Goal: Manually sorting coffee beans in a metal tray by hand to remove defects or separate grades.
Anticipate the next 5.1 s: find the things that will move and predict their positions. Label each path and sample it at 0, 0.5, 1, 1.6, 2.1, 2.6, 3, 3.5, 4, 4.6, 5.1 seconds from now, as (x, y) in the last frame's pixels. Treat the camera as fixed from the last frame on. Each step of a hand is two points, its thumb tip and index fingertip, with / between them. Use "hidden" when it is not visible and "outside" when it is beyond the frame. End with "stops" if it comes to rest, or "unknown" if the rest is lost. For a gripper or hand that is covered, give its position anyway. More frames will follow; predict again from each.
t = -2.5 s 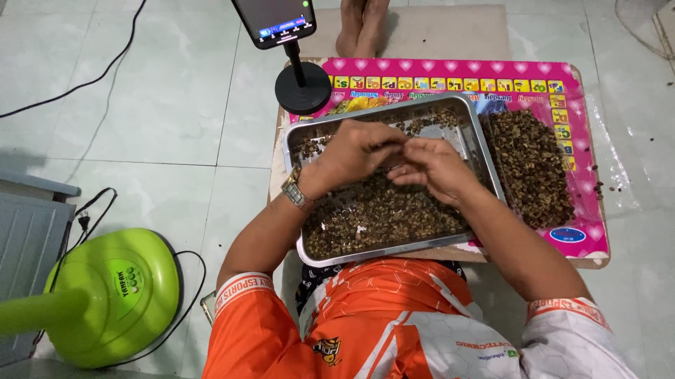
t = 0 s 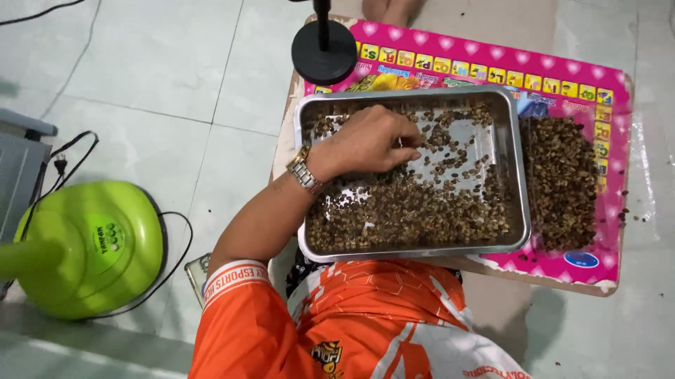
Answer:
left hand: (413, 157)/(412, 152) (405, 163)/(407, 158) (390, 178)/(385, 163) (379, 183)/(383, 178) (402, 166)/(397, 167) (421, 165)/(424, 155) (413, 159)/(416, 150) (404, 162)/(407, 149) (381, 176)/(386, 159) (380, 174)/(382, 171) (410, 158)/(415, 153)

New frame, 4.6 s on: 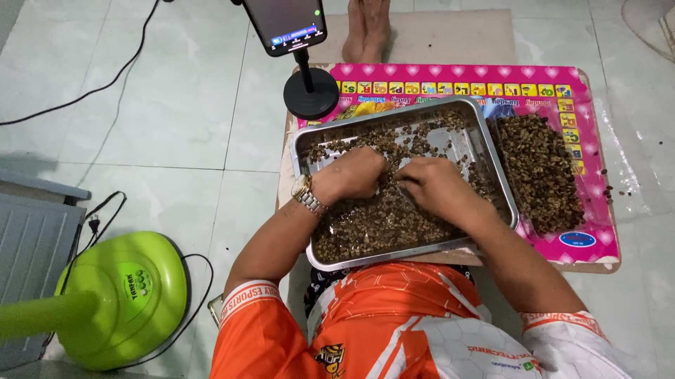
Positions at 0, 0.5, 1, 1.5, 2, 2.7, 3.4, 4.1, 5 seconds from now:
left hand: (375, 185)/(377, 182) (396, 165)/(399, 160) (404, 166)/(401, 162) (401, 175)/(397, 166) (388, 204)/(384, 192) (396, 172)/(397, 170) (412, 176)/(414, 171) (407, 190)/(406, 174) (406, 193)/(405, 178)
right hand: (406, 185)/(399, 182) (408, 162)/(402, 164) (425, 172)/(419, 158) (532, 133)/(514, 115) (404, 208)/(412, 187) (411, 189)/(409, 180) (419, 157)/(397, 165) (429, 147)/(401, 162) (429, 147)/(401, 165)

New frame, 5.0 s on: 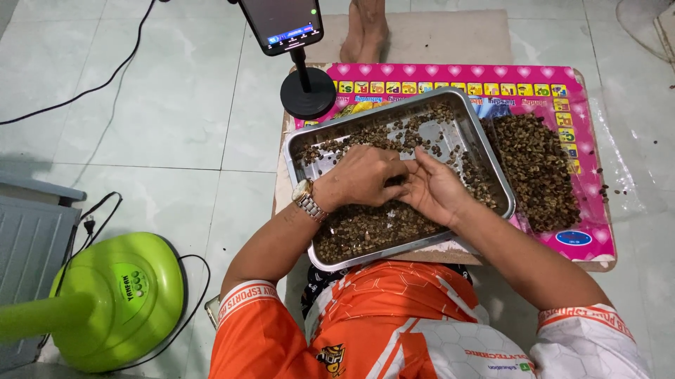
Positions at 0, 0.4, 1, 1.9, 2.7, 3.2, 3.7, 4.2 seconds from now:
left hand: (403, 191)/(402, 176) (402, 193)/(401, 177) (397, 186)/(397, 179) (385, 172)/(387, 168) (391, 181)/(378, 177) (387, 179)/(391, 170) (375, 199)/(370, 187) (376, 192)/(375, 182)
right hand: (425, 146)/(398, 163) (424, 146)/(398, 165) (411, 169)/(398, 164) (447, 163)/(431, 160) (529, 137)/(519, 112) (416, 188)/(416, 170) (403, 198)/(406, 181) (407, 190)/(402, 187)

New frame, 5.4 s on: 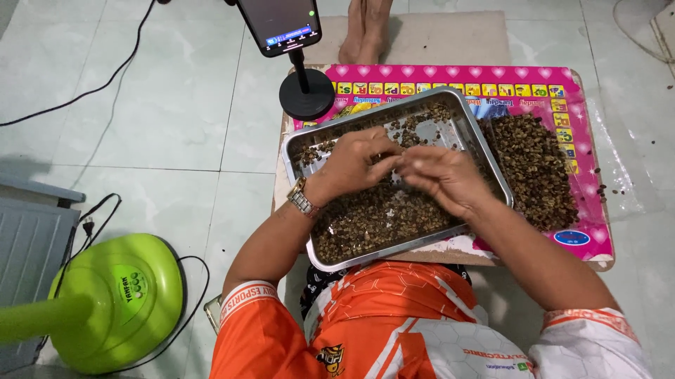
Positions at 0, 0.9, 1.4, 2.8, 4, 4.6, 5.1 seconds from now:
left hand: (400, 158)/(397, 155) (396, 168)/(384, 146) (369, 179)/(366, 174) (397, 174)/(400, 166) (381, 189)/(382, 182) (369, 193)/(368, 186) (374, 201)/(369, 189)
right hand: (420, 161)/(412, 152) (424, 180)/(423, 170) (387, 208)/(394, 187) (413, 151)/(394, 157) (514, 135)/(506, 115) (395, 207)/(398, 189) (401, 185)/(402, 186)

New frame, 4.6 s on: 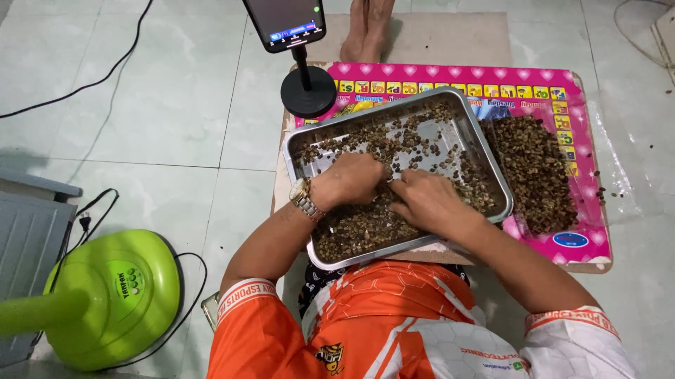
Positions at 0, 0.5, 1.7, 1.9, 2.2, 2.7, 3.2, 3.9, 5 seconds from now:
left hand: (370, 192)/(369, 185) (375, 201)/(370, 189) (395, 165)/(395, 161) (396, 163)/(398, 157) (382, 158)/(384, 151) (363, 170)/(362, 155) (353, 233)/(358, 198) (386, 165)/(389, 166) (371, 196)/(377, 186)
right hand: (396, 207)/(399, 189) (402, 185)/(403, 186) (408, 165)/(402, 176) (405, 159)/(396, 167) (452, 144)/(454, 144) (472, 153)/(475, 139) (392, 231)/(391, 196) (407, 168)/(403, 159) (389, 206)/(392, 194)

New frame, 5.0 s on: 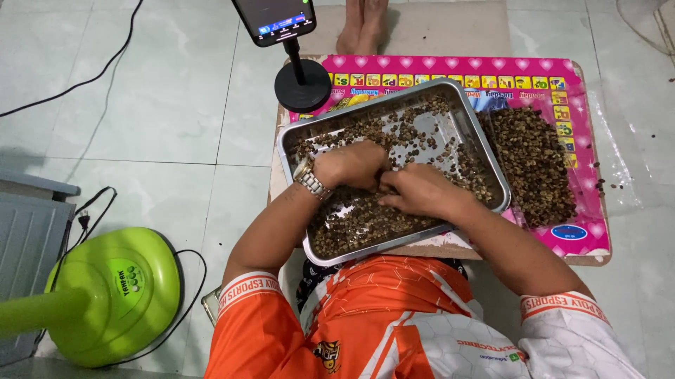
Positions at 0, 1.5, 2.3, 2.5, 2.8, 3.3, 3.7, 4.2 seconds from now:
left hand: (370, 191)/(376, 181) (379, 168)/(378, 168) (384, 148)/(387, 146) (395, 155)/(406, 155) (401, 144)/(410, 141) (365, 132)/(368, 126) (340, 117)/(339, 112) (355, 118)/(368, 110)
right hand: (388, 201)/(391, 189) (387, 184)/(389, 176) (405, 149)/(402, 154) (404, 142)/(394, 154) (440, 117)/(443, 144) (514, 115)/(520, 119) (481, 121)/(496, 123) (489, 133)/(489, 138)

